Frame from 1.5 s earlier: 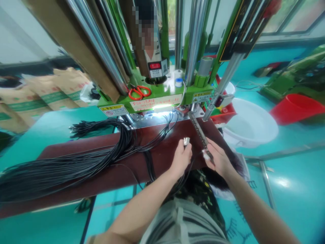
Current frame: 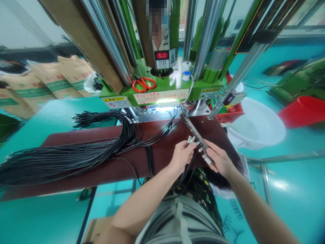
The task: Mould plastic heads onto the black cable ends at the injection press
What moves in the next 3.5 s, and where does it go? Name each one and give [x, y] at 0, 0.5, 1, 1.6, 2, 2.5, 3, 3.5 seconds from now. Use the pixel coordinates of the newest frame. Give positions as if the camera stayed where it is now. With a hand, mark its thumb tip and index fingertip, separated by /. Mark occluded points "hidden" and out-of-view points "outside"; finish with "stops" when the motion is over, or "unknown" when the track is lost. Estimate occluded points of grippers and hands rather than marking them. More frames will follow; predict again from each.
long metal connector jig bar: [196, 135] [196, 133] [193, 135] [191, 137] [190, 138] [188, 138] [190, 137] [187, 138]
small bunch of black cables with metal plugs: [188, 167] [184, 167] [183, 167] [181, 168] [182, 167] [182, 167] [179, 169] [178, 168]
left hand: [198, 142]/[193, 147] [187, 136]/[187, 142] [192, 140]/[187, 145] [184, 138]/[187, 143] [184, 138]/[184, 144] [184, 139]/[183, 145] [175, 134]/[178, 138] [180, 134]/[175, 144]

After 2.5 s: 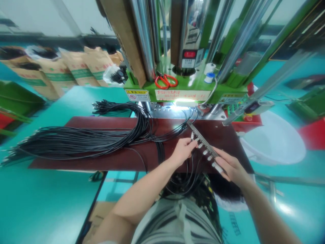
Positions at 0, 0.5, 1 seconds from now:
left hand: [198, 142]/[196, 147] [189, 135]/[191, 139] [195, 136]/[189, 145]

